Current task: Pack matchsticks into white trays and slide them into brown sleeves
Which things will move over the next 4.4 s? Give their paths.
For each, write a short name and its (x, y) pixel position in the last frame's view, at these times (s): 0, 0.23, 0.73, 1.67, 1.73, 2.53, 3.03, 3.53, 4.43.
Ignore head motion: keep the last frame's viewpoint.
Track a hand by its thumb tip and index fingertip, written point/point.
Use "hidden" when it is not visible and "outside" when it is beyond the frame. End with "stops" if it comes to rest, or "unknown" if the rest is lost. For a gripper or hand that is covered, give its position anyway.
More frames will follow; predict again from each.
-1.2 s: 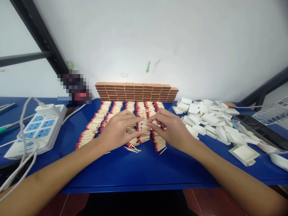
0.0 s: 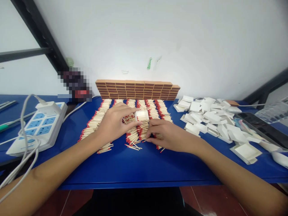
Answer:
white matchbox tray: (142, 116) (143, 117) (143, 120) (145, 125) (145, 125) (145, 124) (146, 124) (145, 124) (143, 118)
small bunch of red-tipped matchsticks: hidden (146, 141) (148, 126) (147, 124) (147, 124) (147, 123) (147, 124) (146, 124) (142, 119)
left hand: (141, 123)/(141, 111) (142, 124)/(141, 112) (144, 129)/(143, 116) (146, 134)/(148, 120) (146, 134)/(148, 119) (148, 133)/(149, 119) (148, 133)/(149, 120) (149, 132)/(148, 119) (145, 123)/(140, 113)
right hand: (150, 140)/(148, 142) (151, 141)/(148, 143) (153, 127)/(154, 128) (152, 124)/(151, 125) (152, 124)/(152, 125) (153, 123)/(152, 125) (153, 124)/(152, 125) (152, 123)/(150, 123) (149, 138)/(148, 142)

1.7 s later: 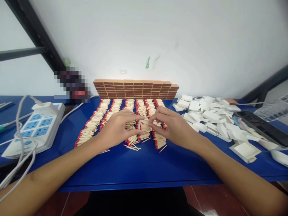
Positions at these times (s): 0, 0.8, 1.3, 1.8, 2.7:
white matchbox tray: (144, 125) (144, 124) (144, 124) (144, 124) (141, 118)
small bunch of red-tipped matchsticks: (145, 124) (146, 123) (146, 124) (145, 124) (141, 119)
left hand: (145, 134)/(147, 119) (147, 133)/(147, 119) (146, 133)/(147, 120) (147, 132)/(146, 119) (143, 123)/(139, 112)
right hand: (151, 124)/(150, 125) (151, 123)/(151, 125) (152, 124)/(151, 125) (150, 123)/(148, 123) (148, 138)/(147, 142)

